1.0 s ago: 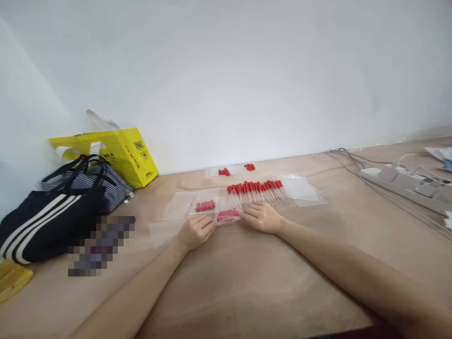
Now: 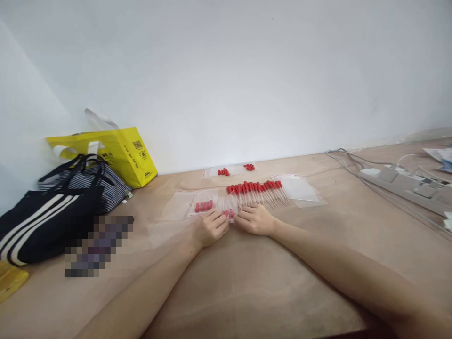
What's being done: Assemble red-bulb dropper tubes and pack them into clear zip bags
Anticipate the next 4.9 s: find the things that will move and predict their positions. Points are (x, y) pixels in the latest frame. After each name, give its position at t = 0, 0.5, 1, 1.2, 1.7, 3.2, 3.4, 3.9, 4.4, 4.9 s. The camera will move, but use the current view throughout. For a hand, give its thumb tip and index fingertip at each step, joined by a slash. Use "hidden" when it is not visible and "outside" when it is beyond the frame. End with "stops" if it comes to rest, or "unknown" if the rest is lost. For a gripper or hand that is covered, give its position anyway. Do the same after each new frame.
clear zip bag of red droppers: (226, 209) (224, 208) (225, 207) (224, 207) (223, 212) (209, 198) stops
clear zip bag: (178, 206) (178, 206) (178, 206) (178, 206) (178, 206) (174, 207) (168, 194) (230, 238) (231, 236) (234, 232)
left hand: (230, 221)/(228, 224) (222, 221)/(224, 221) (220, 220)/(224, 219) (217, 216)/(220, 217) (220, 229)/(208, 230) (171, 208)/(165, 208) (164, 196)/(165, 197) (222, 227)/(221, 221) (244, 250)/(241, 220) (243, 248)/(240, 218)
right hand: (237, 220)/(239, 221) (238, 218)/(238, 218) (235, 218)/(236, 219) (235, 218)/(235, 219) (236, 217)/(239, 220) (275, 198)/(272, 199) (275, 198)/(272, 200) (260, 217)/(259, 218) (257, 237)/(253, 236) (261, 272)/(242, 249)

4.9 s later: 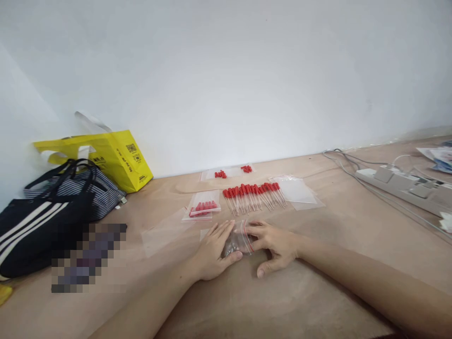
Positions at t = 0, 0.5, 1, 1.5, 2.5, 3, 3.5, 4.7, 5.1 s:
red-bulb dropper: hidden hidden (246, 196) (262, 200) (236, 235) stops
red-bulb dropper: hidden hidden hidden hidden hidden (254, 194) hidden (234, 229) (233, 229)
left hand: (241, 255)/(238, 223) (233, 250)/(234, 226) (234, 250)/(235, 226) (235, 246)/(234, 224) (227, 248)/(231, 232) (227, 248)/(231, 232) (227, 249)/(231, 232) (226, 248)/(228, 224) (226, 249)/(228, 227)
right hand: (260, 280)/(240, 256) (251, 219)/(253, 225) (239, 185)/(242, 186) (269, 176)/(270, 185) (252, 222)/(253, 220) (245, 185)/(249, 185) unknown

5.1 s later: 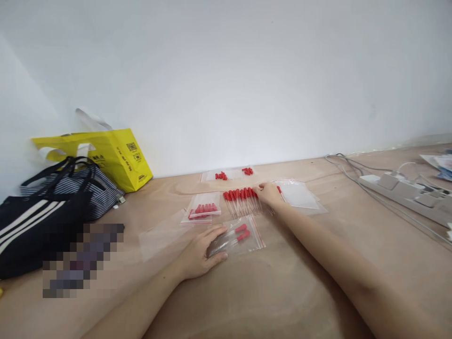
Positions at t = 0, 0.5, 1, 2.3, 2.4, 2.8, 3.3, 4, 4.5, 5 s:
red-bulb dropper: (262, 200) (265, 203) (271, 212) (238, 245) stops
red-bulb dropper: hidden hidden hidden hidden hidden (258, 200) (265, 210) (252, 222) (236, 232) (234, 232)
right hand: (255, 189)/(257, 190) (269, 182)/(268, 185) (282, 194)/(283, 198) (248, 229)/(253, 236) (253, 217)/(255, 223) (250, 189)/(253, 191) (271, 191)/(273, 196) (263, 209)/(266, 212) (252, 229)/(254, 224) (255, 229)/(252, 232)

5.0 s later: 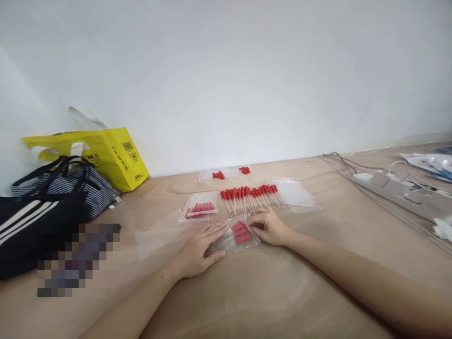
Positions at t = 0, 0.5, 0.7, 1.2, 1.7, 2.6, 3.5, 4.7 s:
red-bulb dropper: hidden hidden hidden hidden hidden (256, 200) (251, 199) (246, 231)
right hand: (252, 227)/(248, 230) (255, 234)/(245, 231) (255, 235)/(244, 229) (253, 236)/(240, 224) (256, 239)/(242, 229) (251, 194)/(251, 194) (244, 189)/(248, 190) (259, 218)/(263, 220)

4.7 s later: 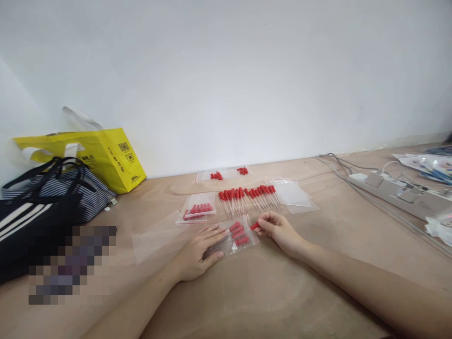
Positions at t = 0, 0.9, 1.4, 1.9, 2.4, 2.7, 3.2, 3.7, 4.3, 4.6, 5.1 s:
clear zip bag: (231, 237) (232, 236) (230, 236) (227, 237) (224, 234) (222, 234) (221, 234) (221, 233) (221, 234) (221, 233) (217, 231)
left hand: (222, 254)/(230, 233) (223, 255)/(230, 232) (222, 255)/(230, 232) (213, 239)/(225, 230) (224, 260)/(235, 244) (223, 259)/(230, 243) (225, 251)/(230, 247) (221, 248)/(226, 250) (221, 249)/(224, 254) (224, 245)/(231, 246) (226, 238)/(233, 239)
right hand: (258, 219)/(262, 221) (245, 235)/(249, 236) (243, 239)/(247, 242) (255, 230)/(246, 222) (255, 230)/(241, 224) (247, 230)/(238, 228) (245, 228)/(243, 229) (248, 227)/(243, 229) (247, 232)/(241, 232) (245, 236)/(239, 237) (241, 234)/(237, 235)

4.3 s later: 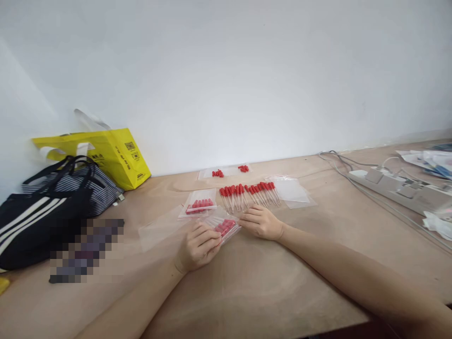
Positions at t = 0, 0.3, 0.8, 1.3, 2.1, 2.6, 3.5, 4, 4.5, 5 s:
clear zip bag: (220, 226) (220, 224) (216, 222) (217, 222) (214, 223) (214, 221) (205, 193) (209, 192) stops
clear zip bag: (160, 235) (160, 235) (160, 235) (160, 235) (160, 235) (160, 235) (160, 235) (161, 230) (204, 260) (228, 230)
left hand: (219, 240)/(222, 244) (223, 236)/(229, 237) (224, 230)/(231, 230) (225, 229)/(230, 231) (212, 234)/(215, 240) (212, 240)/(211, 236) (204, 193)/(202, 189) (174, 216)/(174, 207) (209, 256)/(214, 233) (240, 246)/(242, 222)
right hand: (244, 224)/(239, 225) (243, 228)/(238, 229) (239, 226)/(236, 228) (237, 227)/(233, 230) (226, 230)/(227, 233) (239, 221)/(236, 224) (251, 229)/(251, 232) (252, 229)/(251, 232) (253, 229)/(251, 231) (254, 231)/(248, 232)

